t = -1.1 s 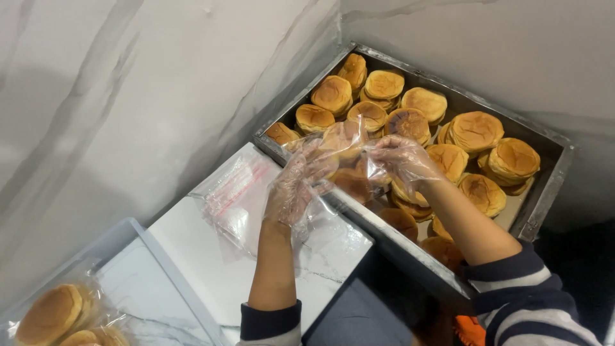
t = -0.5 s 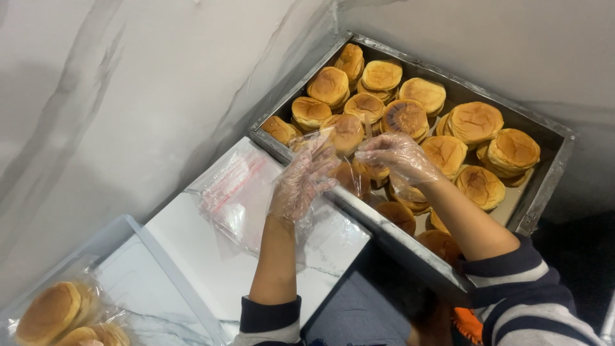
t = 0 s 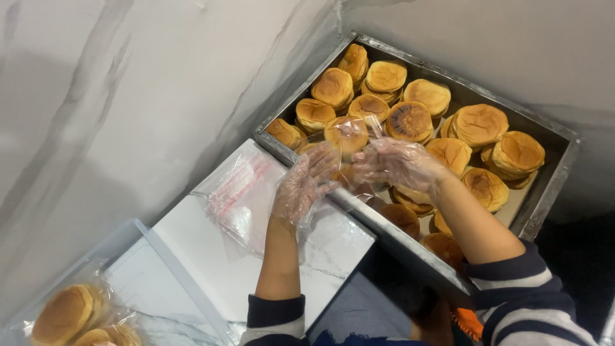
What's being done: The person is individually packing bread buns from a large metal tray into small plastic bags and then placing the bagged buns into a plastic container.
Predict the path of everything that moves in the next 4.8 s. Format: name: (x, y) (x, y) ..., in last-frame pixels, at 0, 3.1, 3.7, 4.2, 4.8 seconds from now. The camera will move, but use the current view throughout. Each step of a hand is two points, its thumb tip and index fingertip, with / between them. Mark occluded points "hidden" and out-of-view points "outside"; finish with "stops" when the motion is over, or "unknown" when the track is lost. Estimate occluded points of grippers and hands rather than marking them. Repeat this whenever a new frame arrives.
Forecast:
clear plastic bag: (346, 161) (298, 80) (416, 74) (441, 89) (357, 192)
left hand: (304, 155)/(321, 144) (219, 44)/(259, 28) (487, 312)/(480, 290) (436, 296)/(435, 267) (295, 196)/(320, 159)
right hand: (379, 147)/(362, 147) (324, 71)/(321, 70) (432, 67)/(440, 58) (435, 69)/(438, 64) (370, 173)/(374, 168)

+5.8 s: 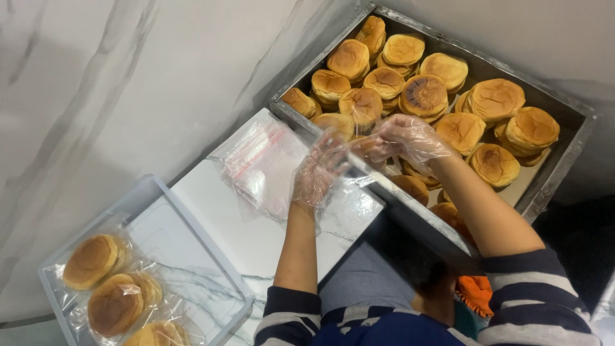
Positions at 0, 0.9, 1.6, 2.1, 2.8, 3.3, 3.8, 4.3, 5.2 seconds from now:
clear plastic bag: (354, 157) (352, 133) (355, 139) (357, 131) (358, 132) (365, 132) (367, 150) (363, 156) (365, 172)
left hand: (318, 150)/(329, 131) (306, 118)/(315, 100) (319, 120)/(324, 103) (322, 124)/(331, 106) (314, 125)/(326, 111) (318, 126)/(333, 113) (329, 130)/(346, 119) (324, 127)/(336, 114) (339, 131)/(350, 130)
right hand: (375, 133)/(379, 132) (393, 122)/(379, 114) (377, 131)/(384, 130) (382, 128)/(383, 126) (392, 120)/(368, 122) (404, 126)/(374, 122) (386, 131)/(371, 115) (417, 137)/(359, 126) (373, 136)/(338, 146)

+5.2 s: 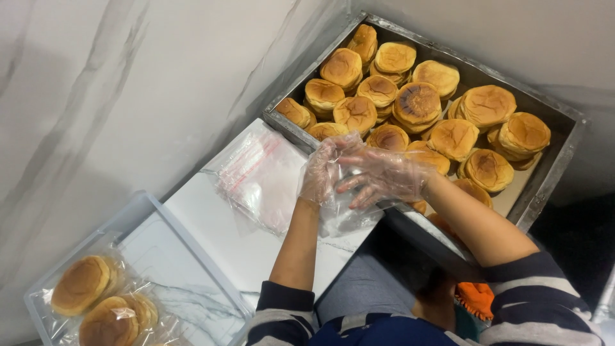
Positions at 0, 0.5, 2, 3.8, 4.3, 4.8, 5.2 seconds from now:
clear plastic bag: (361, 183) (352, 161) (345, 153) (342, 149) (340, 149) (338, 150) (345, 151)
round golden bread bun: (528, 132) (528, 132) (510, 131) (494, 146) (436, 136) (451, 127) (424, 117)
left hand: (334, 142)/(345, 141) (304, 142)/(314, 144) (293, 141)/(303, 141) (288, 141)/(298, 136) (287, 142)/(296, 142) (287, 143)/(296, 143) (295, 142)/(304, 142)
right hand: (369, 147)/(334, 158) (382, 139)/(356, 140) (507, 129)/(544, 118) (499, 132)/(492, 147) (434, 133)/(452, 123) (445, 120)/(461, 109) (434, 112)/(436, 106)

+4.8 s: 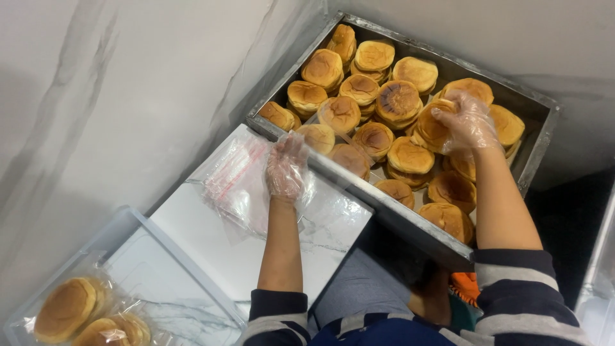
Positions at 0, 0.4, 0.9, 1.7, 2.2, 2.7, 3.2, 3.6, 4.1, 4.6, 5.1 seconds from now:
clear plastic bag: (327, 152) (334, 153) (350, 165) (351, 167) (328, 136) (344, 143) (345, 155) (343, 153) (329, 144) (326, 175) (333, 201)
round golden bread bun: (437, 123) (411, 115) (369, 158) (353, 165) (318, 147) (344, 153) (347, 167) (343, 162) (328, 151) (326, 180) (335, 201)
left hand: (275, 148)/(284, 147) (283, 146)/(292, 146) (292, 143)/(304, 139) (334, 147)/(331, 147) (312, 142)/(306, 139) (326, 150)/(320, 136) (320, 145)/(318, 146) (311, 144)/(306, 146) (307, 133)/(288, 121) (296, 146)/(294, 159) (288, 190)/(297, 186)
right hand: (430, 116)/(445, 104) (419, 109)/(421, 103) (382, 140)/(374, 134) (367, 150)/(360, 141) (405, 101)/(384, 103) (375, 127)/(380, 133) (371, 128)/(375, 133) (374, 129)/(387, 128) (364, 147)/(360, 131) (363, 159)/(359, 160) (346, 181)/(345, 175)

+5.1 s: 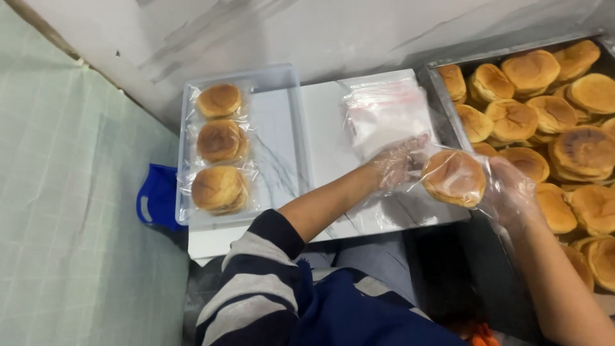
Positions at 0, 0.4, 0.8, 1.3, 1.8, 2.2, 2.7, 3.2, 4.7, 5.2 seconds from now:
clear plastic bag: (452, 177) (438, 184) (285, 106) (210, 96) (218, 99) (218, 96) (217, 97) (216, 96) (217, 96) (228, 91)
round golden bread bun: (454, 178) (440, 184) (288, 106) (209, 96) (218, 99) (218, 97) (217, 97) (215, 97) (218, 96) (225, 91)
left hand: (426, 138)/(431, 143) (418, 166)/(423, 165) (262, 91)/(275, 97) (180, 90)/(186, 89) (176, 97)/(183, 104) (176, 92)/(182, 97) (179, 91)/(181, 95) (182, 86)/(176, 92) (189, 90)/(188, 97) (234, 91)/(238, 95)
right hand: (480, 170)/(482, 165) (472, 163)/(472, 171) (496, 160)/(472, 160) (491, 157)/(463, 161) (487, 158)/(464, 164) (474, 158)/(457, 161) (474, 167)/(453, 162) (459, 169)/(449, 161) (458, 179)/(447, 170) (457, 178)/(446, 170)

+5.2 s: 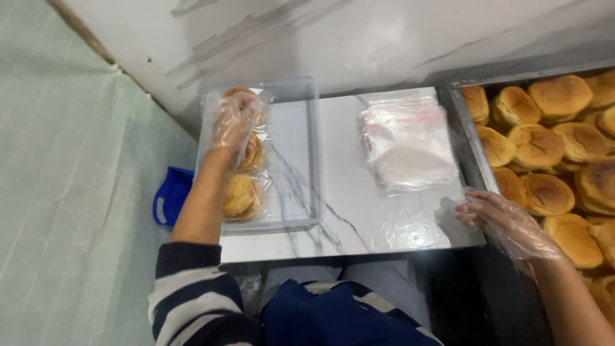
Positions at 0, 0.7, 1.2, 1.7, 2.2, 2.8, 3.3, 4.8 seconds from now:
clear plastic bag: (408, 143) (408, 143) (408, 143) (408, 145) (429, 141) (499, 186) (491, 193) (505, 191)
left hand: (252, 104)/(255, 107) (401, 143)/(372, 124) (402, 134)/(364, 112) (398, 131)/(369, 115) (449, 126)/(446, 125) (534, 161)/(529, 159) (519, 162)/(511, 161) (529, 153)/(535, 154)
right hand: (474, 204)/(463, 194) (472, 209)/(464, 199) (465, 210)/(454, 205) (462, 208)/(451, 206) (525, 180)/(522, 171) (563, 178)/(574, 164) (551, 193)/(557, 188) (579, 177)/(577, 180)

